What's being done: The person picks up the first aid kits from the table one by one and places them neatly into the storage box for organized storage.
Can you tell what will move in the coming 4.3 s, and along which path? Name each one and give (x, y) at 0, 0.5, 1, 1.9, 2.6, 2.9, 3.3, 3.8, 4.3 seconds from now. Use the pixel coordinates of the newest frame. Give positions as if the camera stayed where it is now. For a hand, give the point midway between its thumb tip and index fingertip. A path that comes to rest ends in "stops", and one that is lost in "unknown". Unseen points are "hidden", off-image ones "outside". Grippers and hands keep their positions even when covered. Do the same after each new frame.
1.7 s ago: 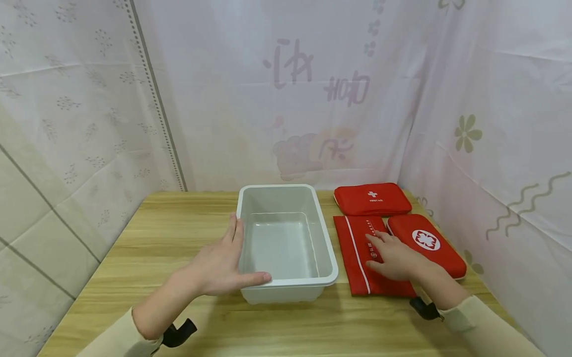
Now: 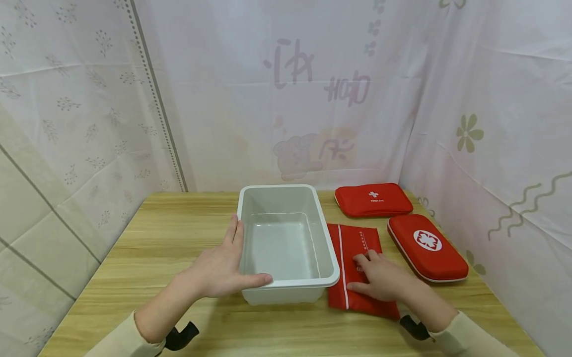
flat red pouch with white stripe: (359, 267) (359, 277) (360, 277) (366, 267) (381, 253) (390, 244) (389, 230) (365, 220) (331, 206)
right hand: (362, 277) (364, 280) (377, 249) (382, 233) (397, 215) (406, 206) (409, 192) (385, 180) (348, 167)

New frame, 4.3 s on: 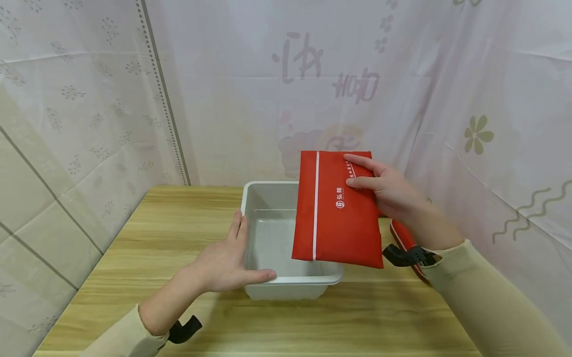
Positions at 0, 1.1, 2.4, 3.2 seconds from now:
flat red pouch with white stripe: (337, 205) (282, 224) (282, 238) (284, 245)
right hand: (355, 166) (291, 189) (290, 213) (309, 200)

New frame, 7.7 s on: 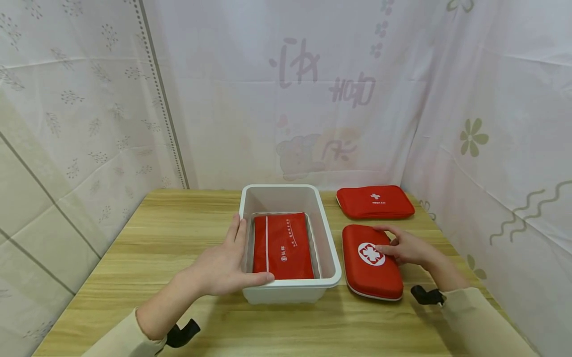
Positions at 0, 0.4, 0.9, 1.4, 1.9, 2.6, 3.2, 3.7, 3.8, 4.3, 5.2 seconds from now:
red hard case with round white emblem: (372, 260) (367, 264) (365, 264) (364, 265) (364, 262) (368, 253) (374, 247) (382, 236) (382, 233) (367, 218) (314, 206)
right hand: (387, 240) (382, 244) (383, 235) (376, 242) (375, 231) (376, 222) (382, 212) (392, 200) (392, 198) (375, 183) (321, 170)

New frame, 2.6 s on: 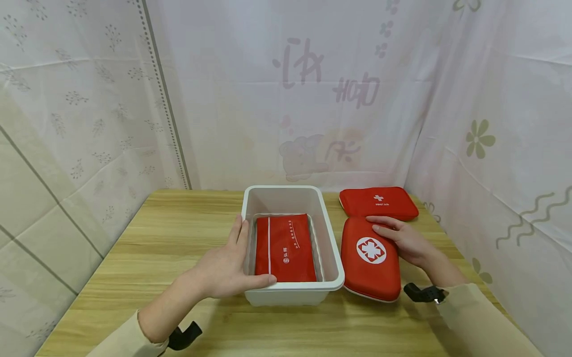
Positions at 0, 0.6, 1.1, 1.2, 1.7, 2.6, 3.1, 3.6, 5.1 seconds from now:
red hard case with round white emblem: (371, 256) (377, 249) (386, 238) (385, 235) (370, 221) (317, 208) (290, 210) (276, 224) (279, 245)
right hand: (379, 224) (386, 214) (396, 202) (396, 200) (379, 185) (324, 171) (295, 175) (279, 189) (295, 194)

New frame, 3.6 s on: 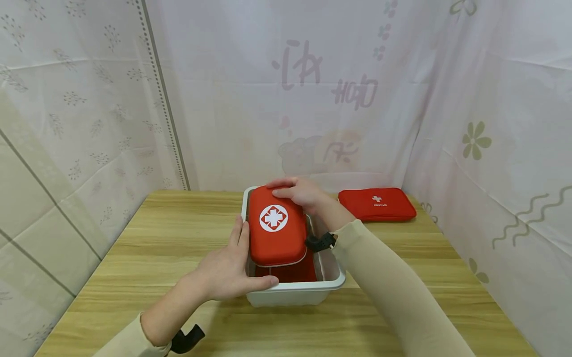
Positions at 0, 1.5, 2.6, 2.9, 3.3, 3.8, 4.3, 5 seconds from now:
red hard case with round white emblem: (276, 224) (279, 246) stops
red first aid bag with white cross: (377, 203) (377, 203) (377, 203) (377, 203) (377, 203) (374, 213) (373, 224) (374, 233)
right hand: (279, 190) (295, 194) (372, 201) (380, 209) (379, 217) (381, 222) (381, 231) (382, 244)

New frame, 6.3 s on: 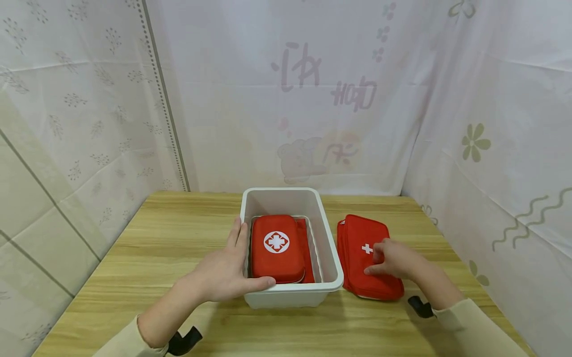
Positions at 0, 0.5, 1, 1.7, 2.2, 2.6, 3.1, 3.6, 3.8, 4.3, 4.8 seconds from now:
red first aid bag with white cross: (368, 256) (372, 266) (373, 265) (371, 262) (372, 260) (372, 257) (374, 243) (377, 239) (379, 236) (386, 229) (380, 217)
right hand: (383, 272) (386, 278) (390, 235) (383, 229) (383, 230) (385, 226) (394, 213) (398, 209) (401, 205) (410, 198) (404, 185)

